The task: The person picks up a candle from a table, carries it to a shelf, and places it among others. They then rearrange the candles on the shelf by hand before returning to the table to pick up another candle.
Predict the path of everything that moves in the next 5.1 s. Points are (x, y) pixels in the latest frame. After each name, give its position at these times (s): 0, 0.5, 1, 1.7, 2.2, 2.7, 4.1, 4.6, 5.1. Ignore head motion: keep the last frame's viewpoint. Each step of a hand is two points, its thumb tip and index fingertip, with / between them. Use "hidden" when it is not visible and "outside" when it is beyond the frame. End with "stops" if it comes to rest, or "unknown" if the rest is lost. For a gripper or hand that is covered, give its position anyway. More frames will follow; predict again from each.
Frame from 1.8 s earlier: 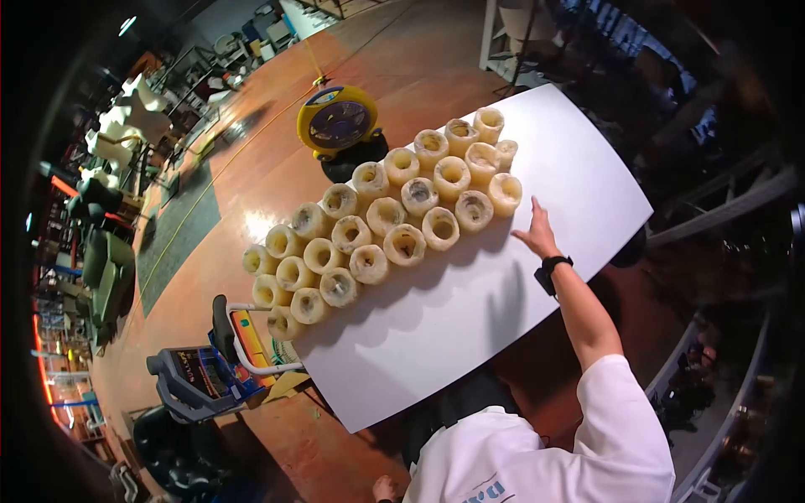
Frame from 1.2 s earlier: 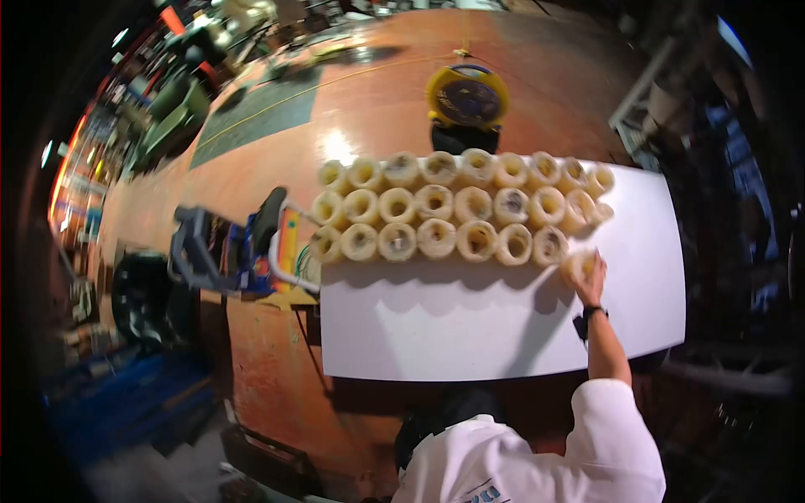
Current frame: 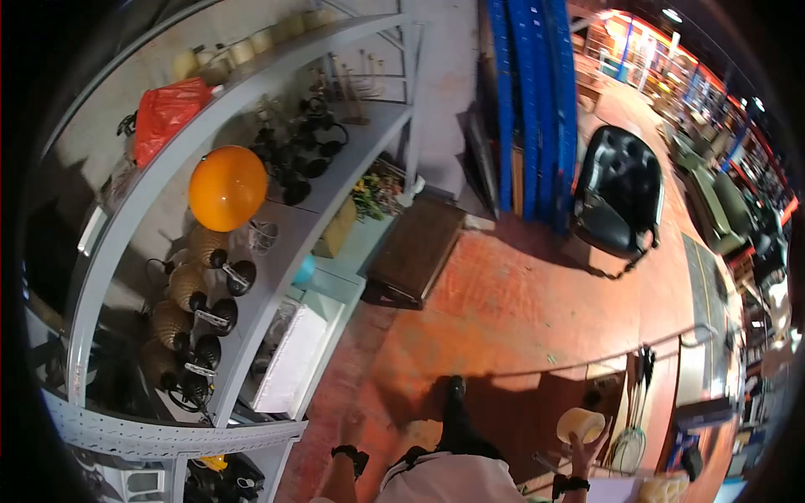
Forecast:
cream pillar candle: (580, 426) (496, 151) (309, 17) (238, 50) (234, 51) (234, 52) hidden hidden hidden
left hand: (362, 415)/(358, 411) (207, 328)/(199, 319) (128, 197)/(119, 191) (135, 175)/(134, 180) (135, 174)/(134, 180) (135, 176)/(134, 180) (322, 199)/(314, 185) (442, 357)/(443, 353) (508, 392)/(506, 392)
right hand: (573, 436)/(611, 416) (501, 163)/(521, 126) (318, 23)/outside (235, 51)/(230, 35) (230, 51)/(227, 40) (233, 47)/(234, 32) (488, 460)/(488, 467) outside outside

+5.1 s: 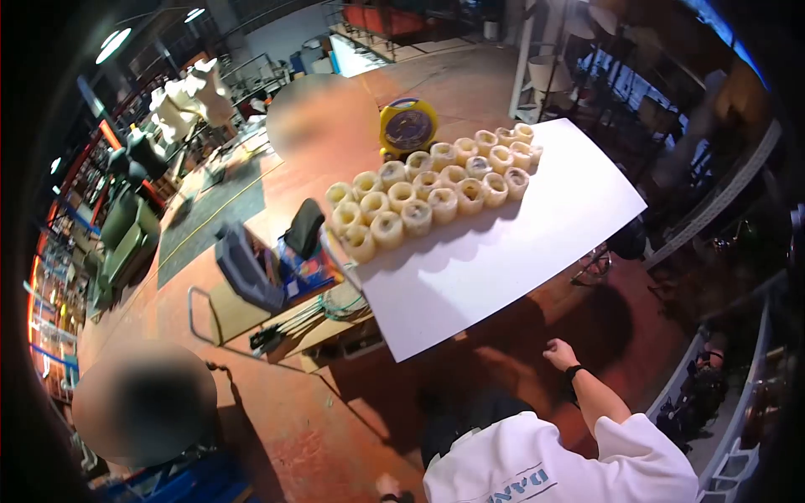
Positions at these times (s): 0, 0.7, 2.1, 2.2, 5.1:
cream pillar candle: (516, 184) (518, 175) (346, 442) (306, 481) hidden
left hand: (388, 474)/(389, 475) (449, 452)/(447, 454) outside outside unknown
right hand: (546, 352)/(551, 343) (520, 193)/(529, 163) (363, 441)/(321, 415) (321, 484)/(279, 457) unknown

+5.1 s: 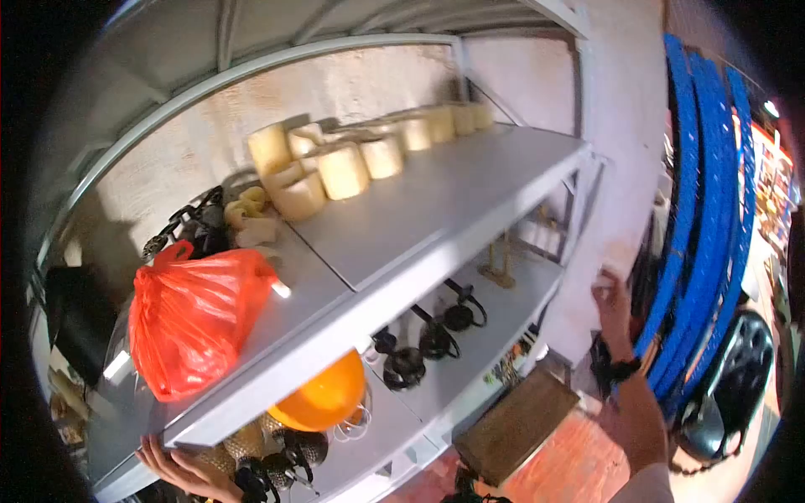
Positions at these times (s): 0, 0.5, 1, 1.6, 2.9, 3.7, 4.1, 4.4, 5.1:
cream pillar candle: hidden hidden hidden hidden hidden hidden (707, 416) (671, 260) (458, 129)

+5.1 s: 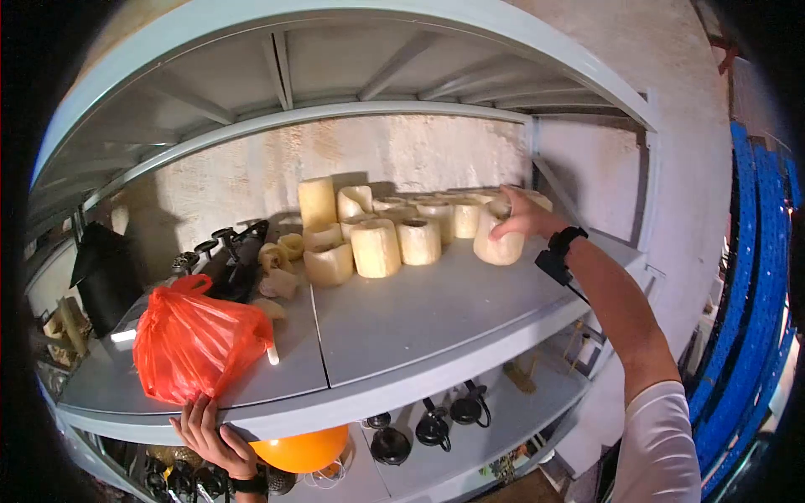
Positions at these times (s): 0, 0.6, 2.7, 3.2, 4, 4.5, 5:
cream pillar candle: (499, 233) (458, 233) hidden hidden hidden hidden hidden
right hand: (497, 237)/(505, 190) (452, 233)/(457, 199) unknown

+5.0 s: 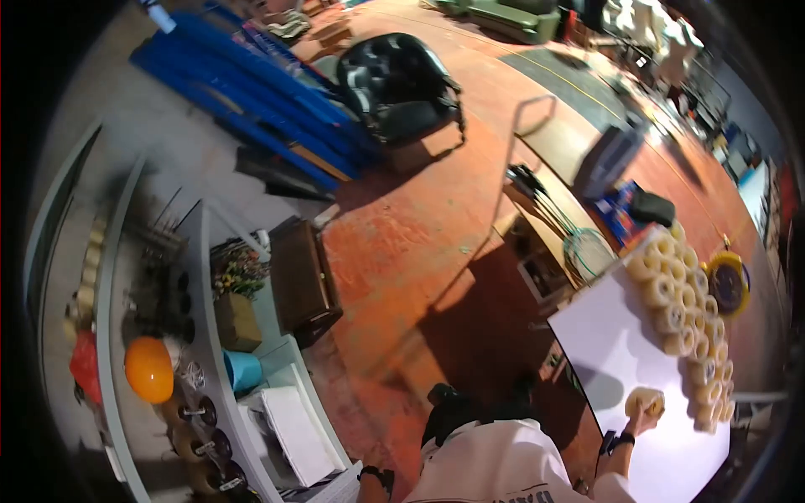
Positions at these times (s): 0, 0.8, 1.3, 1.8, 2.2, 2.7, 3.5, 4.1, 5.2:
cream pillar candle: (644, 404) (438, 171) (206, 148) (112, 185) (95, 215) (96, 236) stops
left hand: (376, 443)/(380, 445) (298, 393)/(296, 395) (214, 374)/(211, 374) (104, 304)/(98, 305) (97, 297)/(95, 302) (98, 297)/(95, 304) (98, 297)/(95, 304) (101, 300)/(95, 300) (223, 274)/(218, 271)
right hand: (638, 396)/(660, 397) (428, 178)/(456, 148) (202, 155)/(202, 128) (111, 188)/(106, 169) (95, 216)/(88, 204) (94, 238)/(87, 227) (94, 237)/(87, 225) (144, 196)/(140, 189) (496, 350)/(505, 353)

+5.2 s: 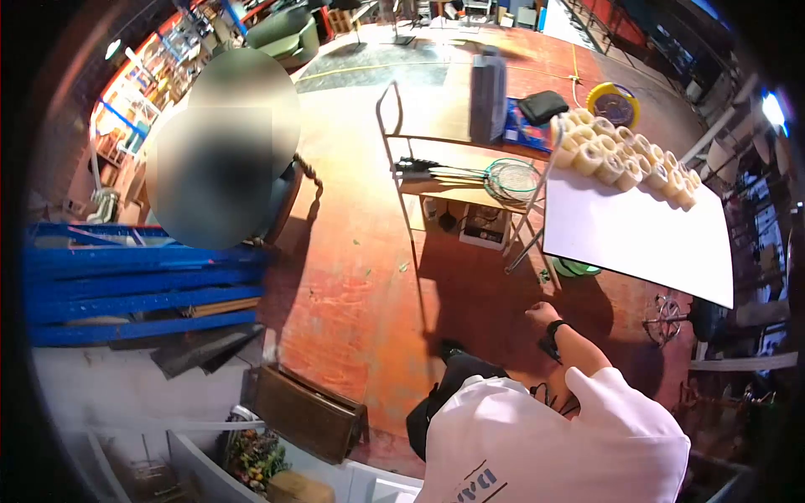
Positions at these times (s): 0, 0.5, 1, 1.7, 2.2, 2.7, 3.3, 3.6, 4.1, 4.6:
cream pillar candle: (628, 176) (628, 176) (628, 176) (630, 172) (633, 217) (585, 235) (303, 239) (169, 323) (91, 448) hidden
left hand: (276, 486)/(268, 488) (430, 441)/(436, 442) (496, 444)/(496, 445) (544, 434)/(538, 439) (545, 440)/(543, 438) (455, 460)/(459, 458) outside outside unknown
right hand: (530, 309)/(536, 304) (609, 349)/(611, 349) (637, 220)/(650, 206) (628, 178)/(637, 158) (628, 216)/(635, 202) (580, 238)/(601, 216) (297, 248)/(297, 212) (165, 325)/(152, 298) unknown

